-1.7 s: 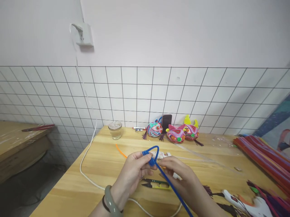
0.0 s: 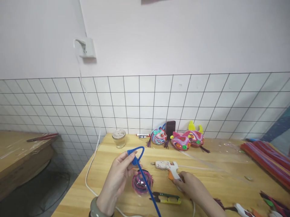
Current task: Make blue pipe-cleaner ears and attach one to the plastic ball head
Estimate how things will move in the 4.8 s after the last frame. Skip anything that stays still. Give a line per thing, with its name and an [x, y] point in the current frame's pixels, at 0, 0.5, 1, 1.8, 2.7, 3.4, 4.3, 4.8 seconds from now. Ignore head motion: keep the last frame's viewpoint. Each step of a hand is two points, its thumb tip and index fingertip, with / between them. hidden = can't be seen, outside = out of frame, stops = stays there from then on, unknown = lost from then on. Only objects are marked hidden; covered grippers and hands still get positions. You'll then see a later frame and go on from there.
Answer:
blue pipe cleaner: [135, 159] [159, 178] [160, 180] [162, 180] [140, 158] [138, 156] [137, 157] [141, 159]
small white glue gun with orange trigger: [169, 168] [172, 167] [172, 167] [172, 167] [171, 168] [187, 154] [179, 164] [175, 169]
left hand: [137, 154]/[138, 152] [160, 169]/[162, 172] [163, 171]/[166, 176] [169, 183]/[167, 177] [143, 159]/[142, 156] [141, 158]/[139, 155] [140, 159]/[138, 156] [143, 161]/[141, 158]
right hand: [176, 179]/[180, 185] [170, 195]/[165, 190] [170, 192]/[163, 189] [171, 193]/[164, 190] [175, 178]/[180, 182] [186, 163]/[183, 166] unknown

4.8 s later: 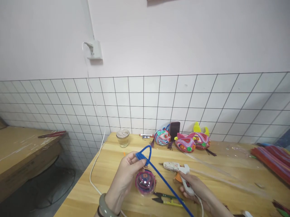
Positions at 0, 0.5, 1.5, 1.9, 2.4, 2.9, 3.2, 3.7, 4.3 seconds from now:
blue pipe cleaner: [145, 159] [160, 171] [164, 176] [166, 179] [166, 181] [168, 182] [168, 184] [171, 189] [172, 192]
left hand: [147, 160]/[145, 157] [162, 173]/[160, 171] [167, 177]/[163, 176] [171, 182]/[166, 179] [172, 183]/[168, 178] [173, 191]/[171, 182] [170, 191]/[174, 186] [174, 199]/[176, 197] [176, 204]/[179, 204]
right hand: [177, 171]/[179, 179] [180, 188]/[174, 182] [177, 191]/[169, 186] [178, 193]/[170, 189] [177, 195]/[170, 192] [176, 192]/[170, 194] [176, 193]/[174, 197] [176, 192]/[174, 192] [175, 193]/[175, 194]

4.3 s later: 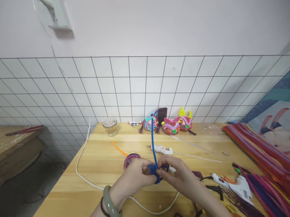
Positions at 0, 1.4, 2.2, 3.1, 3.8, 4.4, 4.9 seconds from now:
blue pipe cleaner: [156, 171] [156, 167] [155, 167] [149, 156] [154, 161] [159, 171] [162, 175]
left hand: [158, 181]/[161, 180] [160, 178]/[166, 175] [161, 177]/[167, 164] [152, 156]/[150, 147] [159, 164]/[154, 158] [164, 176]/[162, 172] [167, 176]/[163, 175]
right hand: [158, 171]/[158, 172] [158, 167]/[155, 150] [157, 163]/[155, 152] [154, 169]/[150, 167] [161, 165]/[159, 158] [161, 165]/[162, 172] [167, 157]/[162, 155]

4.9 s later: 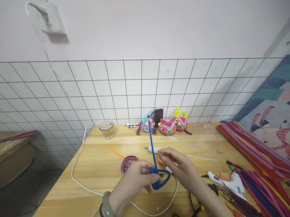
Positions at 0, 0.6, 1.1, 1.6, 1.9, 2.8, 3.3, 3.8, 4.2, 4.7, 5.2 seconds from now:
blue pipe cleaner: [158, 176] [158, 181] [157, 184] [157, 188] [157, 187] [155, 178] [152, 171] [150, 162] [152, 163] stops
left hand: [163, 177]/[160, 176] [162, 184]/[163, 181] [160, 189]/[157, 177] [159, 193]/[155, 179] [160, 193]/[155, 178] [158, 179]/[154, 169] [154, 171]/[151, 163] [150, 161]/[148, 157] [149, 158]/[150, 159] [152, 160]/[151, 162] [151, 159]/[152, 163]
right hand: [163, 158]/[158, 156] [165, 167]/[154, 166] [162, 176]/[153, 174] [161, 180]/[153, 177] [161, 180]/[154, 179] [157, 175]/[152, 177] [158, 176]/[150, 174] [153, 169]/[149, 168] [154, 166]/[150, 166] [154, 164]/[154, 168] [155, 163]/[157, 170]

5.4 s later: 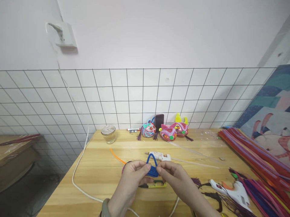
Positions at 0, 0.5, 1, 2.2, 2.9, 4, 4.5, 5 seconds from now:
blue pipe cleaner: [152, 168] [154, 165] [153, 167] [154, 171] [154, 171] [148, 167] [153, 174] [152, 176]
left hand: [153, 164]/[153, 169] [150, 160]/[155, 169] [158, 171]/[156, 170] [156, 168]/[154, 174] [156, 167]/[154, 174] [150, 163]/[150, 168] [155, 171]/[155, 175] [156, 172]/[154, 176]
right hand: [156, 167]/[157, 175] [158, 165]/[162, 175] [157, 169]/[160, 177] [156, 168]/[159, 178] [157, 169]/[163, 178] [166, 171]/[159, 173] [160, 180]/[156, 183] [161, 182]/[151, 182]

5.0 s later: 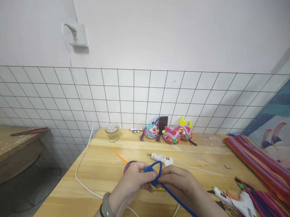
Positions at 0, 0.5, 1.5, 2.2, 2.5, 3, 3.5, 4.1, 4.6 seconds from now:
blue pipe cleaner: [155, 176] [157, 180] [157, 173] [156, 171] [156, 171] [160, 182] [167, 194] [165, 189] [166, 193]
left hand: [160, 173]/[158, 177] [163, 178]/[160, 183] [165, 180]/[165, 183] [164, 174]/[164, 179] [163, 172]/[163, 178] [164, 177]/[164, 183] [168, 191]/[170, 196] [167, 188]/[162, 183] [168, 191]/[160, 183]
right hand: [164, 184]/[154, 183] [162, 184]/[161, 190] [161, 180]/[166, 182] [162, 178]/[163, 179] [161, 177]/[163, 176] [169, 167]/[163, 163] [168, 177]/[158, 177] [165, 177]/[159, 179] [164, 180]/[160, 182]

